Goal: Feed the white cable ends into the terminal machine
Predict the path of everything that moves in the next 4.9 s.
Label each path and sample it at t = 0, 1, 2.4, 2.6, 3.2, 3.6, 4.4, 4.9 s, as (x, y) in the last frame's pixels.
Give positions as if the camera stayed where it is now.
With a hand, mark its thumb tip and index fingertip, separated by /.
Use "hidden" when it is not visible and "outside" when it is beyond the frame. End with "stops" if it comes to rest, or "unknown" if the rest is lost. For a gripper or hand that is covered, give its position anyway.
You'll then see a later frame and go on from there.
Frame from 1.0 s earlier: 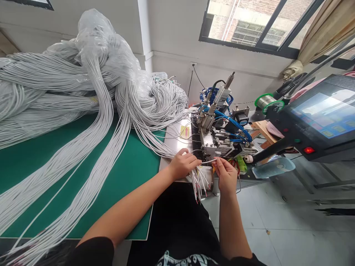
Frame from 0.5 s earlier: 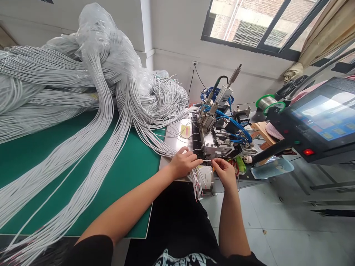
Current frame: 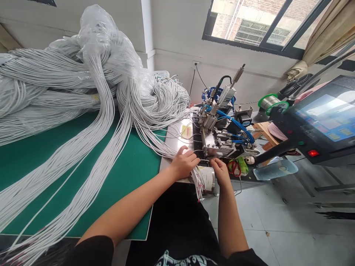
left hand: (193, 162)/(197, 161) (191, 159)/(199, 159) (200, 165)/(200, 165) (200, 165)/(199, 165) (201, 166)/(200, 166) (199, 166)/(198, 166) stops
right hand: (211, 161)/(212, 166) (221, 167)/(219, 171) (226, 168)/(223, 164) (226, 168)/(223, 164) (225, 168)/(222, 166) stops

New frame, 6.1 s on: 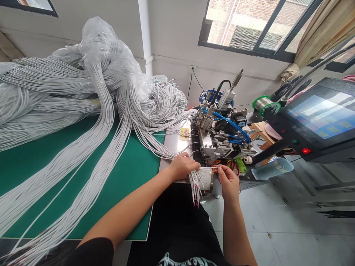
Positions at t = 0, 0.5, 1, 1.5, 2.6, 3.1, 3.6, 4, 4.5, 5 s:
single white cable: (208, 168) (208, 168) (208, 168) (206, 165) (202, 161) (202, 161) (201, 158) hidden hidden hidden
single white cable: hidden hidden hidden hidden hidden hidden hidden hidden (203, 175) (207, 167)
left hand: (196, 167)/(196, 168) (196, 167)/(196, 168) (196, 167)/(196, 168) (197, 165)/(194, 166) (192, 162)/(192, 165) (193, 161)/(192, 162) (192, 161)/(195, 160) (191, 160)/(199, 161) (193, 161)/(200, 162) (196, 164)/(198, 165)
right hand: (219, 167)/(217, 166) (219, 168)/(216, 167) (219, 168)/(216, 167) (216, 168)/(215, 166) (208, 161)/(210, 165) (208, 161)/(211, 166) (215, 164)/(215, 170) (213, 183)/(211, 186) (208, 185)/(207, 186) (219, 166)/(216, 167)

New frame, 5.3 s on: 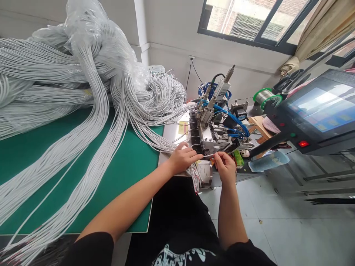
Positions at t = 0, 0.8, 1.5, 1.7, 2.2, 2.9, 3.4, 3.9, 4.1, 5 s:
single white cable: hidden hidden hidden hidden hidden hidden (203, 168) (207, 160) (208, 160) (205, 155)
right hand: (216, 154)/(214, 157) (209, 154)/(211, 159) (208, 155)/(211, 160) (208, 155)/(211, 160) (209, 156)/(210, 161) (202, 183)/(201, 184) (209, 180)/(207, 183) (216, 166)/(213, 163) (218, 163)/(214, 160) (210, 154)/(209, 156)

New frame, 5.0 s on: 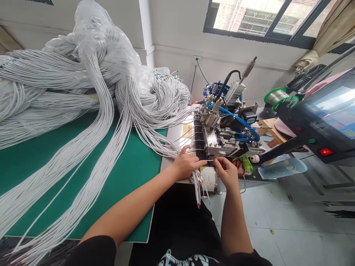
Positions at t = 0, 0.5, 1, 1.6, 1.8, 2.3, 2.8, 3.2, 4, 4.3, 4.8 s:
left hand: (195, 162)/(205, 162) (195, 162)/(203, 161) (195, 163)/(202, 161) (194, 162)/(198, 161) (194, 162)/(198, 159) (193, 160)/(199, 155) (197, 158)/(203, 157) (199, 160)/(203, 158) (200, 161)/(201, 160) stops
right hand: (215, 161)/(214, 162) (213, 160)/(214, 164) (212, 160)/(214, 165) (215, 161)/(217, 168) (218, 162)/(220, 169) (222, 164)/(222, 170) (221, 165)/(221, 171) (219, 165)/(219, 171) stops

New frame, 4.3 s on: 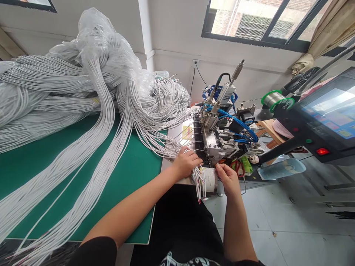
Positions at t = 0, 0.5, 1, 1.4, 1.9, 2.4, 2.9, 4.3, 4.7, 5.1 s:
single white cable: hidden hidden hidden hidden (210, 173) (215, 167) (212, 164) (207, 160) stops
left hand: (200, 162)/(200, 162) (201, 162)/(200, 163) (201, 163)/(200, 162) (200, 162)/(200, 162) (200, 162)/(201, 160) (205, 170)/(208, 165) (201, 163)/(196, 166) (194, 163)/(200, 160) stops
right hand: (217, 165)/(217, 172) (217, 165)/(218, 173) (217, 165)/(218, 173) (218, 165)/(219, 172) (211, 179)/(210, 172) (227, 166)/(227, 163) (225, 164)/(220, 160) (213, 160)/(214, 165) stops

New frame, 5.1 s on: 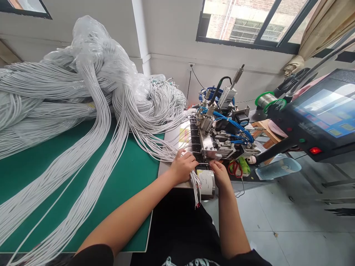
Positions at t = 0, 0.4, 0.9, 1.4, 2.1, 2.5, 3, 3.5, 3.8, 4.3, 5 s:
single white cable: hidden hidden hidden (198, 176) (207, 164) (207, 165) stops
left hand: (192, 166)/(197, 165) (192, 166)/(196, 165) (192, 163)/(198, 160) (193, 163)/(198, 163) (196, 161)/(199, 157) (196, 163)/(197, 164) stops
right hand: (209, 162)/(212, 167) (212, 164)/(212, 169) (218, 171)/(218, 175) (201, 178)/(200, 177) (218, 168)/(217, 169) (215, 169)/(215, 172) (215, 166)/(214, 168) stops

